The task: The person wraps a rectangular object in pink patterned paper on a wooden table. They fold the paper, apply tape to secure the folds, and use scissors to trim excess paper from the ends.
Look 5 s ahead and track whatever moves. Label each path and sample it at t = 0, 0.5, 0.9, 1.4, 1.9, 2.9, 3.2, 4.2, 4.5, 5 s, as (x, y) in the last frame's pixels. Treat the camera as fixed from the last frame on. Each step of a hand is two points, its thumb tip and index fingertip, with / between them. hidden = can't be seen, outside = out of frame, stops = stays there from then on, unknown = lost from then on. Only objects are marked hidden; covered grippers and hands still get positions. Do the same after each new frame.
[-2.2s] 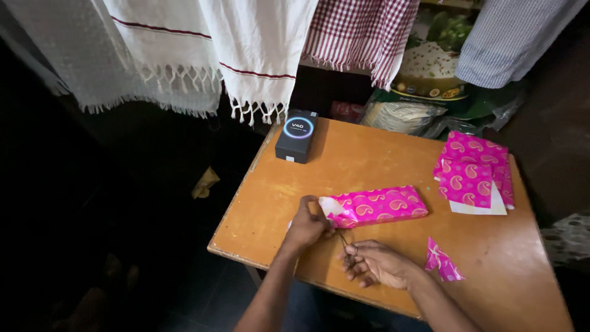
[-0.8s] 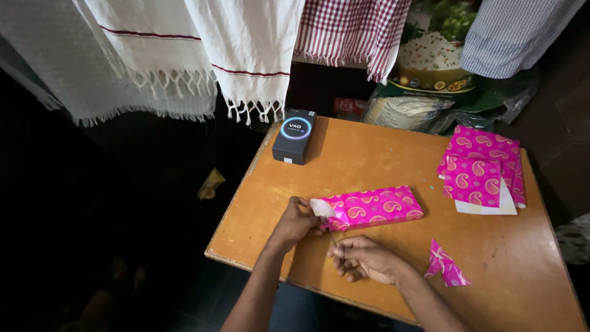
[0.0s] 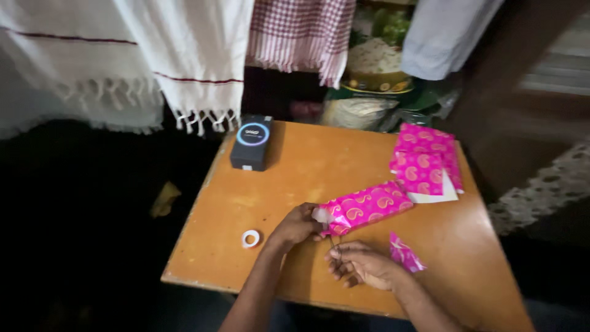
package wrapped in pink paisley paper: (365, 207) (393, 219) (385, 222) (386, 219) (382, 219) stops
small metal scissors: (335, 247) (353, 248) (345, 248) (345, 244) (343, 247) (342, 243) (341, 242) (340, 237) (338, 235) (336, 234)
left hand: (324, 227)/(323, 211) (333, 217)/(327, 204) (327, 205)/(323, 204) (327, 209)/(324, 206) (327, 219)/(327, 217) (326, 221)/(319, 213) (325, 220)/(317, 214) (324, 220)/(327, 209) (328, 218)/(336, 208) (326, 218)/(333, 206)
right hand: (335, 252)/(329, 259) (351, 249)/(348, 256) (346, 250)/(342, 257) (347, 247)/(342, 253) (346, 249)/(339, 256) (345, 246)/(342, 253) (344, 244)/(339, 251) (341, 239)/(339, 246) (340, 238)/(338, 244) (337, 238)/(334, 241)

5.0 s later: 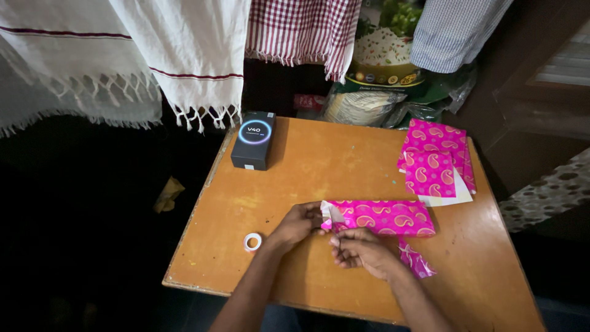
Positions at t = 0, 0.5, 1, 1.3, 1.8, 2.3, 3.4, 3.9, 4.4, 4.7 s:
small metal scissors: (335, 236) (334, 231) (333, 230) (332, 228) (330, 226) (329, 225) (331, 221) (417, 227) (451, 262) (449, 276)
white and pink paper strip: hidden hidden hidden hidden hidden hidden (323, 213) (344, 220) (424, 259) (421, 252)
left hand: (324, 220)/(332, 207) (322, 220)/(329, 208) (319, 221)/(329, 204) (320, 222)/(328, 204) (317, 219)/(327, 202) (318, 220)/(327, 203) (319, 224)/(322, 196) (334, 225)/(343, 218) (409, 271)/(421, 254) (404, 258)/(406, 247)
right hand: (336, 240)/(333, 244) (334, 235)/(332, 238) (335, 232)/(330, 236) (334, 230)/(330, 234) (328, 229)/(328, 234) (328, 228)/(327, 230) (328, 225)/(327, 227) (415, 245)/(412, 238) (461, 287)/(464, 283) (453, 289)/(453, 282)

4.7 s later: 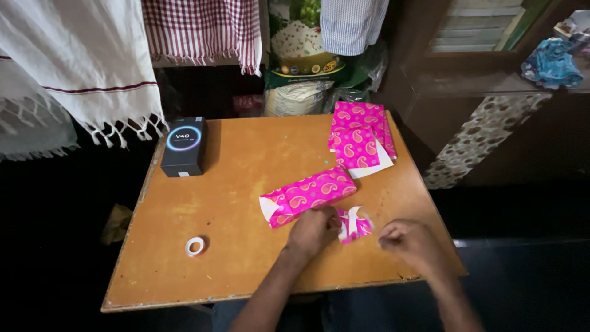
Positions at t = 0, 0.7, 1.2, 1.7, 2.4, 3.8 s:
package wrapped in pink paisley paper: (308, 196) (308, 196) (304, 189) (294, 197) (277, 191) (282, 182)
small metal scissors: (378, 234) (300, 245) stops
white and pink paper strip: (348, 222) (348, 222) (341, 206) (370, 191) stops
left hand: (335, 228)/(336, 218) (272, 229)/(275, 227) (316, 208)/(319, 184) (270, 191)/(275, 184) (254, 221)/(263, 213) (269, 217)/(267, 211)
right hand: (380, 245)/(381, 239) (315, 251)/(313, 249) (344, 227)/(338, 212) (341, 215)/(339, 202) (301, 222)/(290, 216) (304, 215)/(295, 206)

